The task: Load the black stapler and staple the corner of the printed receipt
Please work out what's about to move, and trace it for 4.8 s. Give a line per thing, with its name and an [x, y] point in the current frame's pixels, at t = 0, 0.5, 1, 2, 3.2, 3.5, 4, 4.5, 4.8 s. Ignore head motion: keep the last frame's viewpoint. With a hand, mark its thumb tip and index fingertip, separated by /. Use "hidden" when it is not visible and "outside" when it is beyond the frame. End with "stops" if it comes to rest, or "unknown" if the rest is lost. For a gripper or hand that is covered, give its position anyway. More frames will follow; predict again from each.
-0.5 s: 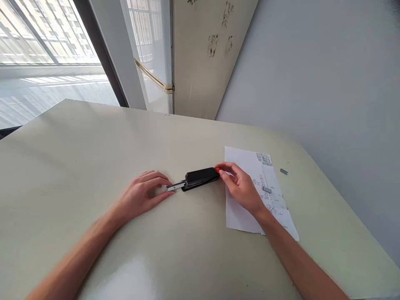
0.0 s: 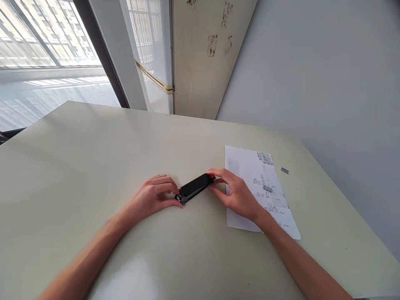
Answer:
black stapler: [196, 187] [192, 188] [200, 189] [214, 190] [208, 194] stops
strip of staples: [268, 189] [268, 189] [268, 189] [268, 189] [183, 194] [180, 194] [183, 193] [181, 193] hidden
left hand: [184, 205]/[177, 199] [186, 205]/[176, 199] [181, 192]/[179, 191] [178, 194]/[180, 191] [176, 197]/[176, 195] stops
right hand: [213, 187]/[205, 174] [205, 186]/[199, 173] [213, 193]/[211, 186] [279, 188]/[279, 181] [186, 193]/[182, 198] [187, 193]/[184, 197] [188, 193]/[185, 195] [188, 195]/[185, 196] [204, 199]/[198, 188]

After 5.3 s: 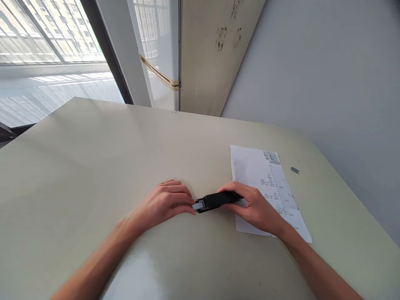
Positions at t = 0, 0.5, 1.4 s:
black stapler: [219, 200] [213, 205] [237, 193]
left hand: [195, 211]/[194, 209] [199, 215]/[193, 210] [196, 192]/[191, 194]
right hand: [224, 202]/[219, 197] [218, 209]/[212, 203] [241, 197]/[237, 189]

